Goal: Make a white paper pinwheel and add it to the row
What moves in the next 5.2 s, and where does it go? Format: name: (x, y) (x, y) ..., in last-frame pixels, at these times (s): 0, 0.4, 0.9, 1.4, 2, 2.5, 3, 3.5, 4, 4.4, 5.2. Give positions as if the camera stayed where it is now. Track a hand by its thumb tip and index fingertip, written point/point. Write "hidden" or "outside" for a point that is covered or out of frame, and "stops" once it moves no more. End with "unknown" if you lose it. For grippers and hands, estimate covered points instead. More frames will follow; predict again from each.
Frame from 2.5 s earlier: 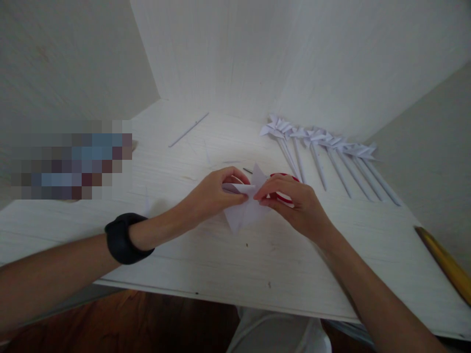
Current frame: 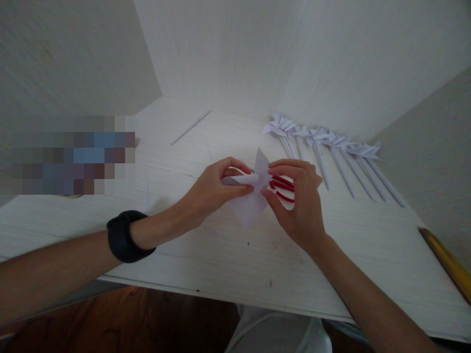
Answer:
white pinwheel paper: (252, 189) (253, 189) (251, 185) (243, 173) (243, 175) (243, 179) (240, 176) (245, 186) (248, 192) (249, 192) (251, 190)
left hand: (256, 188)/(250, 174) (257, 188)/(250, 176) (253, 183)/(246, 171) (244, 168)/(235, 158) (242, 169)/(232, 159) (245, 175)/(236, 165) (243, 174)/(232, 163) (251, 187)/(242, 171) (255, 194)/(246, 177) (259, 195)/(248, 179) (261, 191)/(250, 176)
right hand: (264, 189)/(269, 175) (257, 189)/(256, 188) (259, 193)/(263, 174) (249, 207)/(257, 194) (255, 197)/(258, 194) (255, 199)/(255, 196) (260, 196)/(258, 199) (255, 195)/(257, 186) (255, 194)/(266, 185) (253, 195)/(270, 185) (256, 194)/(273, 170)

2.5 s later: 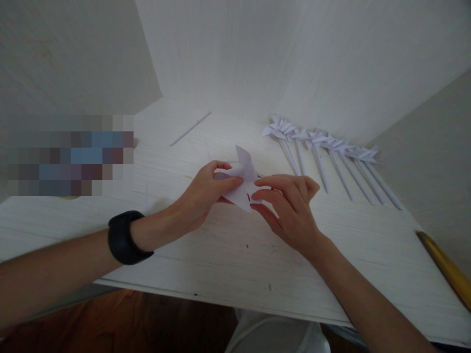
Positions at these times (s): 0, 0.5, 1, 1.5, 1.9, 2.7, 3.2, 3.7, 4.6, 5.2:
white pinwheel paper: (242, 181) (240, 178) (245, 188) (247, 194) (249, 195) (251, 192) (250, 189) (252, 194) (265, 182) (267, 185)
left hand: (245, 178)/(235, 167) (243, 177)/(231, 165) (250, 189)/(242, 174) (254, 196)/(246, 179) (258, 198)/(248, 181) (260, 193)/(249, 179) (256, 190)/(245, 172) (256, 196)/(247, 175) (250, 166)/(252, 172) (260, 182)/(262, 184)
right hand: (254, 202)/(254, 199) (260, 199)/(257, 202) (254, 197)/(256, 188) (254, 196)/(265, 188) (252, 197)/(269, 187) (255, 196)/(273, 173) (259, 201)/(279, 181) (255, 197)/(250, 190) (270, 181)/(268, 180) (267, 186)/(264, 182)

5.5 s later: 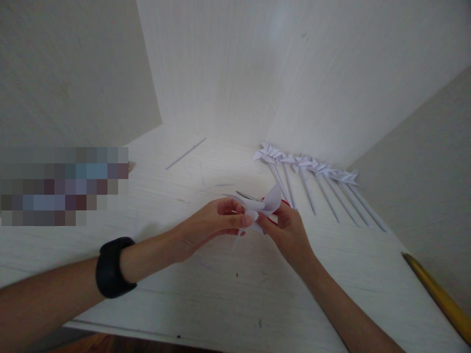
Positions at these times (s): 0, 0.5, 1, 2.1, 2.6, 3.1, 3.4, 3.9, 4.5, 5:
white pinwheel paper: (257, 210) (255, 213) (253, 213) (249, 213) (246, 208) (248, 208) (252, 207) (248, 209) (247, 206) (252, 202)
left hand: (254, 219)/(251, 217) (255, 219)/(255, 215) (252, 218)/(253, 217) (246, 218)/(246, 219) (247, 213)/(245, 214) (247, 216)/(249, 211) (250, 211)/(253, 210) (248, 218)/(250, 211) (250, 217)/(250, 211) (249, 209)/(252, 210)

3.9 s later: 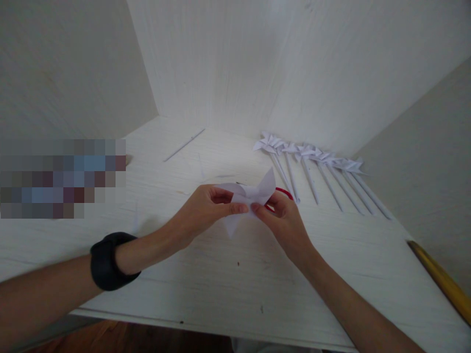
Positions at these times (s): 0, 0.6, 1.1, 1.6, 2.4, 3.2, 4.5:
white pinwheel paper: (247, 199) (247, 195) (252, 191) (251, 197) (248, 203) (251, 206) (241, 209)
left hand: (248, 208)/(250, 201) (249, 207)/(250, 200) (249, 198)/(252, 199) (247, 208)/(247, 202) (247, 189)/(240, 197) (254, 216)/(253, 200) (245, 209)/(243, 203)
right hand: (251, 205)/(249, 200) (252, 205)/(248, 198) (257, 202)/(255, 199) (251, 207)/(252, 204) (248, 208)/(246, 202) (250, 209)/(249, 207) (244, 214)/(239, 209)

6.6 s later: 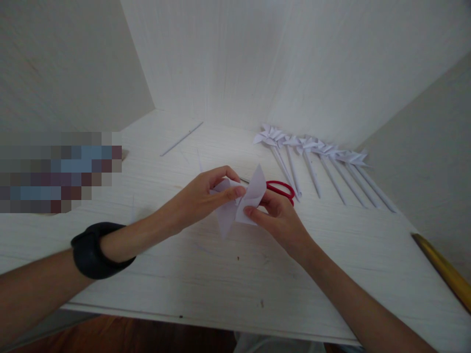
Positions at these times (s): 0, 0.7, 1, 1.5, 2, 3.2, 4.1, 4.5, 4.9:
white pinwheel paper: (242, 200) (241, 201) (241, 201) (243, 197) (244, 195) (240, 195) (249, 193) (250, 191) (253, 191)
left hand: (247, 189)/(238, 192) (248, 193)/(233, 193) (248, 194)/(231, 193) (250, 195)/(244, 191) (246, 181)/(248, 188) (242, 199)/(239, 184) (248, 195)/(249, 179) unknown
right hand: (243, 209)/(238, 202) (243, 209)/(238, 201) (243, 209)/(238, 200) (244, 205)/(241, 200) (248, 200)/(244, 195) (242, 204)/(240, 199) (255, 194)/(252, 188) (252, 196)/(250, 191) (254, 195)/(252, 192)

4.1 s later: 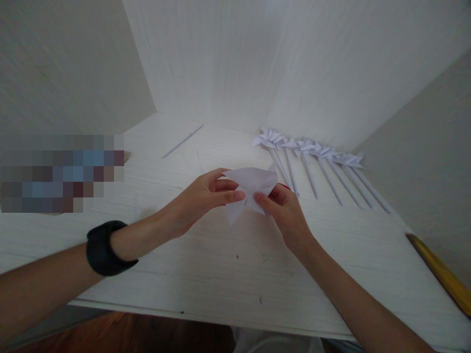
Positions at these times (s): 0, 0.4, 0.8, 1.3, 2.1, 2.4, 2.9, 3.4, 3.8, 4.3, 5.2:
right hand: (253, 195)/(251, 189) (251, 196)/(248, 192) (253, 195)/(250, 192) (251, 198)/(248, 193) (257, 193)/(254, 185) (252, 196)/(249, 188) (248, 201)/(242, 194) (244, 203)/(239, 196) (243, 202)/(239, 194) (243, 202)/(238, 193) (243, 203)/(239, 199)

